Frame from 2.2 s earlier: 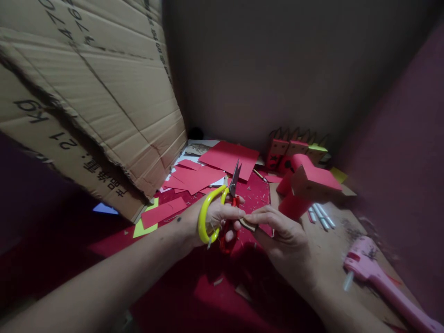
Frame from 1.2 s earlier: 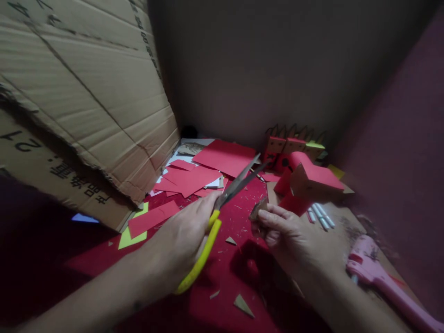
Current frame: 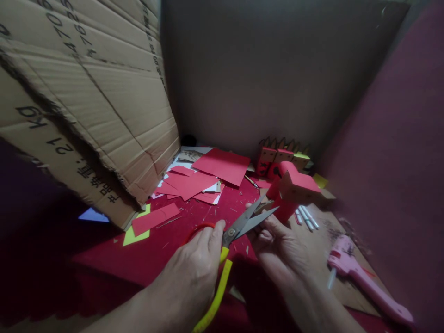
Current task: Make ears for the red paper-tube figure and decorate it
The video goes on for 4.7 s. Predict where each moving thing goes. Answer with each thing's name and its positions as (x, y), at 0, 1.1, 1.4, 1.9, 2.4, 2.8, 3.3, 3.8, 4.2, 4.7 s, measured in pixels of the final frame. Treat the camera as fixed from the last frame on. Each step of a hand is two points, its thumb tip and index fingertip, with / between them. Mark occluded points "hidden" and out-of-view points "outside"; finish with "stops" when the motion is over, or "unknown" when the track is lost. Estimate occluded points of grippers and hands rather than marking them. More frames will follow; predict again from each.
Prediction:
scissors with red and yellow handles: (223, 245) (211, 237) (221, 213) (223, 235) (224, 236) (223, 237) stops
small brown cardboard ear cutouts: (263, 208) (253, 210) (252, 212) (257, 206) (258, 206) (258, 209) (258, 209) (257, 212) (256, 214) (255, 217)
left hand: (211, 254)/(224, 226) (207, 246)/(218, 222) (226, 221)/(231, 214) (212, 244)/(220, 218) (209, 244)/(222, 219) (207, 248)/(221, 224) (208, 250)/(219, 225) (203, 252)/(221, 231) (208, 252)/(216, 247) (204, 247)/(212, 244)
right hand: (259, 211)/(267, 207) (253, 215)/(256, 209) (252, 217)/(253, 210) (256, 213)/(260, 210) (255, 216)/(256, 210) (255, 218)/(254, 210) (254, 219)/(254, 211) (253, 220)/(254, 213) stops

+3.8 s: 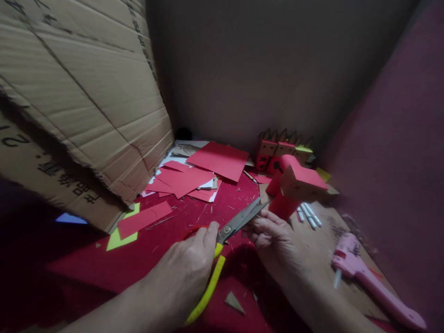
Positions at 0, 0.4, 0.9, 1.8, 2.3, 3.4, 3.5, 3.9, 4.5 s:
scissors with red and yellow handles: (219, 240) (217, 240) (216, 241) (212, 211) (234, 203) (223, 199) (223, 199) (225, 200) (224, 209)
small brown cardboard ear cutouts: (257, 212) (255, 214) (254, 217) (250, 216) (247, 225) (247, 223) (248, 224) (251, 225) (238, 234)
left hand: (197, 255)/(217, 232) (203, 256)/(212, 249) (197, 251)/(207, 246) (221, 223)/(217, 222) (248, 230)/(247, 200) (243, 221)/(242, 194) (242, 222)/(243, 194) (245, 221)/(242, 195) (245, 226)/(241, 210)
right hand: (252, 221)/(253, 213) (251, 220)/(252, 214) (249, 223)/(252, 216) (249, 223)/(253, 219) (245, 234)/(244, 238) (248, 230)/(247, 234) (248, 231)/(247, 236) (258, 232)/(250, 233) (244, 245)/(236, 236)

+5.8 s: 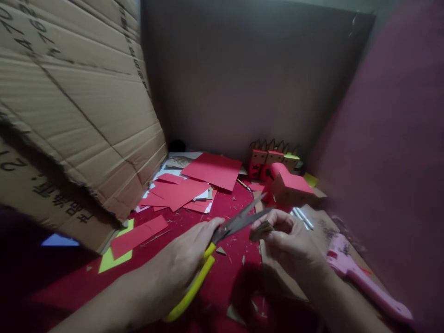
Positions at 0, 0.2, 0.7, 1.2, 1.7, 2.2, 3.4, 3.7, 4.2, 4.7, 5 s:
scissors with red and yellow handles: (216, 250) (213, 258) (217, 258) (216, 259) (216, 258) (216, 257) (209, 238) (216, 232) (221, 225) (223, 225) (216, 220)
small brown cardboard ear cutouts: (261, 230) (263, 227) (263, 230) (263, 229) (261, 227) (258, 231) (255, 231) (246, 243) (242, 256) (244, 250) (247, 237)
right hand: (265, 236)/(270, 229) (268, 236)/(273, 229) (267, 238)/(269, 230) (263, 241)/(269, 231) (260, 238)/(267, 231) (259, 236)/(262, 229) (258, 237)/(263, 231) (252, 250)/(248, 247) (254, 254)/(250, 240) (243, 257)/(246, 261) (247, 243)/(244, 246)

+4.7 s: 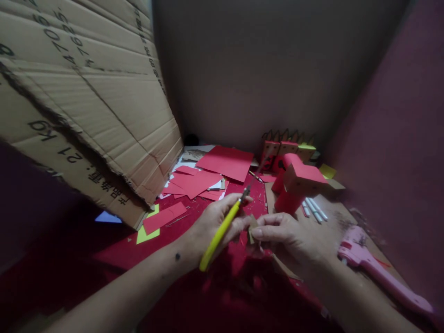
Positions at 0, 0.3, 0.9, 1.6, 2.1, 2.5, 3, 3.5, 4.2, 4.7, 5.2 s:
scissors with red and yellow handles: (234, 210) (225, 203) (223, 219) (227, 235) (226, 234) (227, 236) (226, 236) (217, 233) (210, 205) (220, 195) (220, 195)
small brown cardboard ear cutouts: (253, 231) (256, 220) (264, 208) (272, 204) (272, 204) (269, 208) (267, 206) (261, 208) (248, 210) (253, 197) (260, 204)
left hand: (250, 221)/(252, 205) (251, 212)/(248, 213) (222, 232)/(235, 209) (212, 245)/(228, 223) (208, 243)/(228, 222) (203, 245)/(225, 227) (210, 244)/(220, 234) (212, 243)/(222, 236) (212, 206)/(210, 204) (255, 191)/(252, 198) (263, 198)/(257, 205)
right hand: (252, 237)/(255, 240) (255, 225)/(253, 228) (264, 210)/(262, 209) (264, 210)/(277, 206) (264, 210)/(270, 206) (264, 208)/(267, 205) (261, 208)/(267, 208) (260, 211)/(262, 211) (245, 214)/(250, 221) (257, 217)/(255, 213) (265, 199)/(262, 200)

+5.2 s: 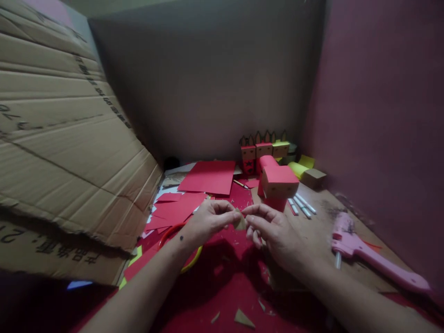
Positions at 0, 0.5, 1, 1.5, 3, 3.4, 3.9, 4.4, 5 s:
left hand: (243, 215)/(239, 224) (243, 221)/(243, 226) (246, 226)/(247, 224) (246, 227)/(243, 227) (247, 228)/(244, 220) (245, 226)/(243, 221) (243, 225)/(245, 221) (238, 231)/(247, 222) (242, 224)/(245, 218)
right hand: (243, 217)/(242, 217) (244, 225)/(247, 221) (245, 221)/(242, 214) (240, 230)/(238, 219) (243, 225)/(242, 213) (241, 227)/(238, 215) (241, 232)/(242, 220) (244, 230)/(247, 219) (244, 234)/(249, 210)

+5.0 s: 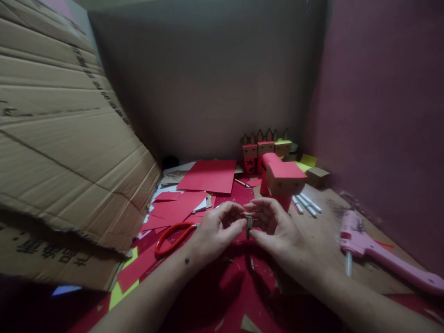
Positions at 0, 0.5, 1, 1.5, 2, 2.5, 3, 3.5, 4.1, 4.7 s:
small brown cardboard ear cutouts: (249, 224) (249, 225) (249, 225) (247, 228) (248, 230) (248, 236) (248, 238) (247, 242) (248, 234) (249, 229)
left hand: (246, 221)/(249, 216) (248, 228)/(252, 218) (248, 231)/(253, 219) (248, 232)/(250, 223) (248, 233)/(249, 227) (247, 240)/(248, 230) (247, 241)/(248, 233) (241, 245)/(248, 232) (243, 231)/(245, 225) (247, 228)/(245, 226)
right hand: (250, 232)/(254, 207) (250, 233)/(250, 207) (252, 234)/(251, 209) (249, 235)/(251, 215) (251, 237)/(248, 221) (250, 240)/(252, 222) (249, 241)/(251, 223) (247, 243)/(247, 226) (256, 236)/(250, 222) (249, 223)/(253, 214)

